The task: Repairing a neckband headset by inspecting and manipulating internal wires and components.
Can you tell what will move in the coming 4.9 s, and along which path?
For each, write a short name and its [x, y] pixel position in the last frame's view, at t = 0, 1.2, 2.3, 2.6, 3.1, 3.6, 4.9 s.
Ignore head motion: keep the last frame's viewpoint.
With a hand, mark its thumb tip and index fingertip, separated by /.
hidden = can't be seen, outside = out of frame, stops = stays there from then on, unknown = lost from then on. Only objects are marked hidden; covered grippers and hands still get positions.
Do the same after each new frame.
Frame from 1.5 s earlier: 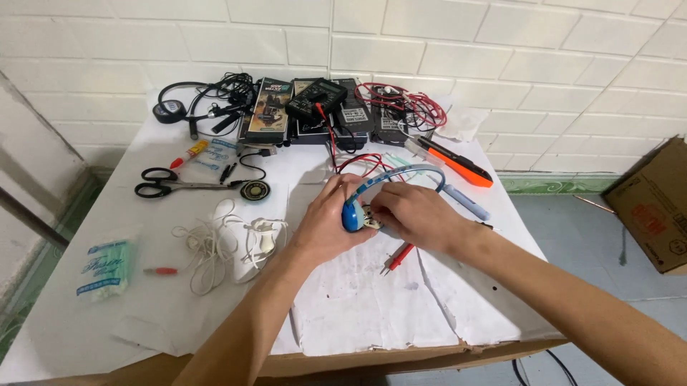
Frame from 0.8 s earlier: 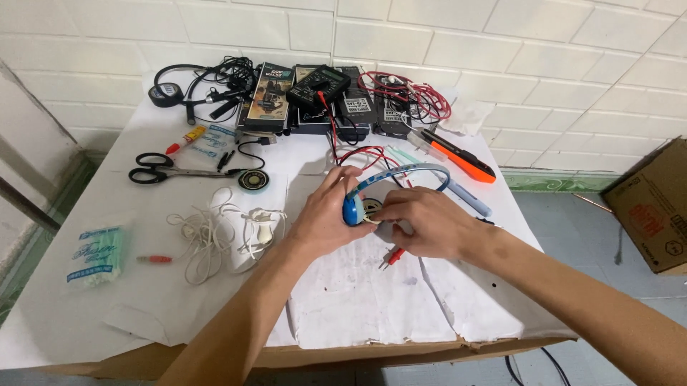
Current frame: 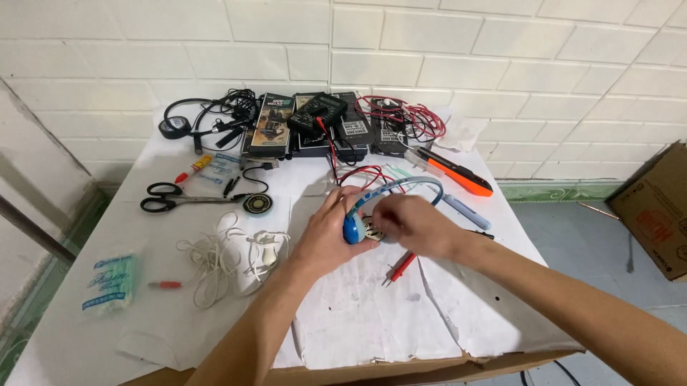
blue headphones: [355, 223] [356, 221] [341, 205] [355, 220] stops
left hand: [375, 245]/[361, 213] [375, 244]/[362, 210] [362, 215]/[335, 188] [373, 250]/[357, 202] [373, 249]/[356, 202] stops
right hand: [378, 222]/[375, 226] [379, 223]/[373, 215] [417, 201]/[416, 191] [382, 230]/[374, 220] [382, 223]/[380, 218] [378, 222]/[375, 217] [373, 230]/[376, 229]

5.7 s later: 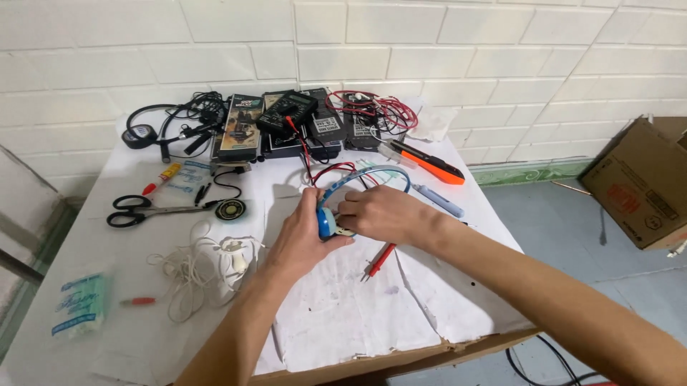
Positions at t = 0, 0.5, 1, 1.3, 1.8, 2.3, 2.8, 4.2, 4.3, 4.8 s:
right hand: [349, 226]/[350, 224] [361, 229]/[360, 226] [354, 234]/[355, 232] [357, 225]/[358, 221] [353, 230]/[356, 228] [364, 211]/[368, 208] [333, 213]/[337, 209] [343, 224]/[342, 218] [344, 228]/[343, 222] [370, 211]/[365, 204]

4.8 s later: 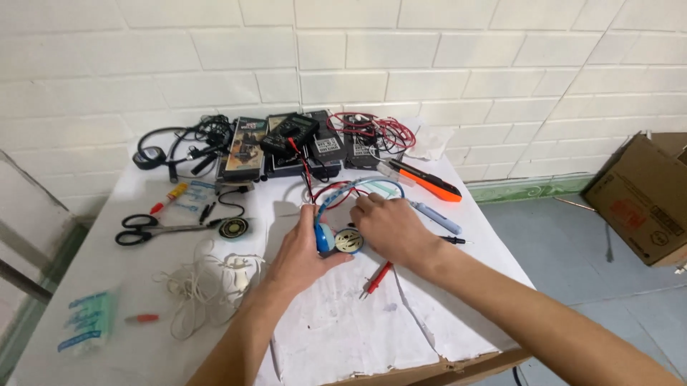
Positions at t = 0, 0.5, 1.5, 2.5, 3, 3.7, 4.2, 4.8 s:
blue headphones: [325, 233] [311, 207] [319, 201] stops
light blue pen-shaped tool: [435, 217] [435, 217] [435, 217] [419, 198] [395, 223] [395, 225] [396, 220] [395, 219]
left hand: [349, 262]/[324, 221] [328, 209]/[297, 200] [358, 362]/[335, 326] [417, 216]/[407, 211] [391, 236]/[388, 227] [392, 237]/[388, 228] [393, 235]/[389, 227] [393, 233]/[388, 223]
right hand: [368, 227]/[363, 219] [440, 252]/[435, 248] [449, 197]/[443, 193] [469, 170]/[465, 164] [440, 188]/[435, 169] [428, 199]/[423, 176] [416, 204]/[417, 175] [416, 204]/[413, 208]

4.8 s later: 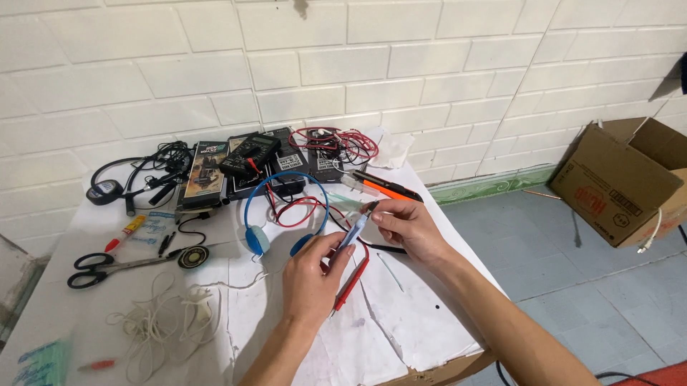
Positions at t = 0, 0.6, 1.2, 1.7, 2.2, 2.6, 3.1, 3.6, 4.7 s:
blue headphones: [280, 221] [280, 221] [280, 221] [280, 221] [280, 221] [273, 224] [286, 239] [288, 243] [297, 244]
light blue pen-shaped tool: [353, 233] [355, 232] [351, 231] [342, 227] [334, 219] [400, 183] [350, 254] [342, 262] [358, 270]
left hand: [351, 248]/[346, 237] [350, 250]/[347, 240] [343, 241]/[360, 240] [345, 241]/[347, 230] [299, 225]/[270, 207] [277, 236]/[253, 233] [294, 264]/[272, 225] [297, 269]/[273, 232] [308, 260]/[295, 224]
right hand: [373, 216]/[371, 220] [370, 225]/[366, 215] [360, 246]/[352, 237] [354, 254]/[344, 222] [354, 244]/[341, 212] [398, 206]/[391, 193] [364, 260]/[355, 253] [358, 266]/[350, 256] [361, 275]/[359, 270]

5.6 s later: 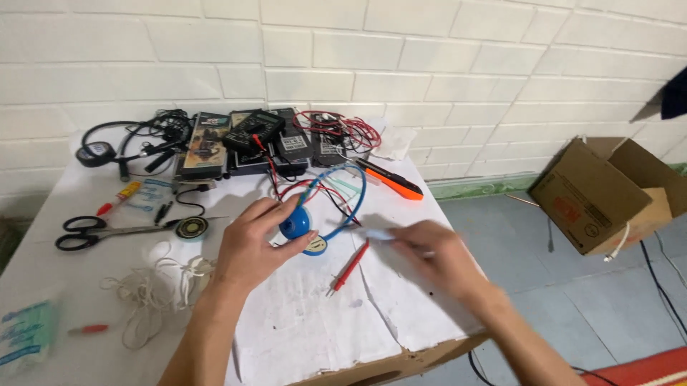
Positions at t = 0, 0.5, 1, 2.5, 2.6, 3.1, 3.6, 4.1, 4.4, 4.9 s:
blue headphones: [303, 219] [286, 221] [321, 241] [292, 208] [294, 206] [294, 214] [302, 214] [308, 205] [314, 203] [319, 220]
light blue pen-shaped tool: [384, 236] [411, 215] stops
thin green cotton swab: [398, 260] [398, 260] hidden [318, 196] [307, 205] hidden hidden hidden hidden [358, 215]
left hand: [311, 237]/[300, 198] [299, 235]/[290, 202] [331, 267]/[321, 218] [307, 230]/[276, 208] [308, 230]/[278, 209] [312, 239]/[285, 200] [318, 244]/[296, 198] [316, 256]/[304, 184] [316, 257]/[312, 181] [305, 266]/[317, 204]
right hand: [394, 243]/[389, 231] [415, 232]/[414, 221] [394, 263]/[405, 269] [329, 213]/[324, 209] [325, 216]/[322, 211] [330, 228]/[332, 225] [352, 224]/[353, 224] [356, 239]/[358, 239] [370, 229]/[370, 234] [367, 231]/[373, 241]

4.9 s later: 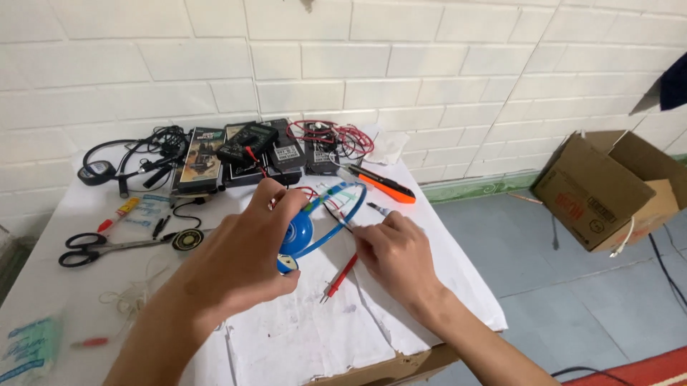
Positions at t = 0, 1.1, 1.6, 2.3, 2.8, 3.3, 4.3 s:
blue headphones: [302, 229] [300, 206] [307, 222] [296, 232] [291, 240] [268, 244] [279, 258]
thin green cotton swab: [343, 222] [349, 228] [351, 236] [350, 228] [298, 241] [272, 233] hidden
left hand: [292, 275]/[302, 213] [302, 271]/[301, 200] [304, 293]/[312, 193] [315, 284]/[294, 206] [313, 254]/[287, 232] [306, 250]/[267, 237] [249, 278]/[276, 250]
right hand: [356, 237]/[363, 247] [360, 229]/[370, 231] [360, 247]/[367, 241] [366, 236]/[364, 234] [306, 246]/[297, 250] [286, 239]/[284, 253] [288, 235]/[284, 229]

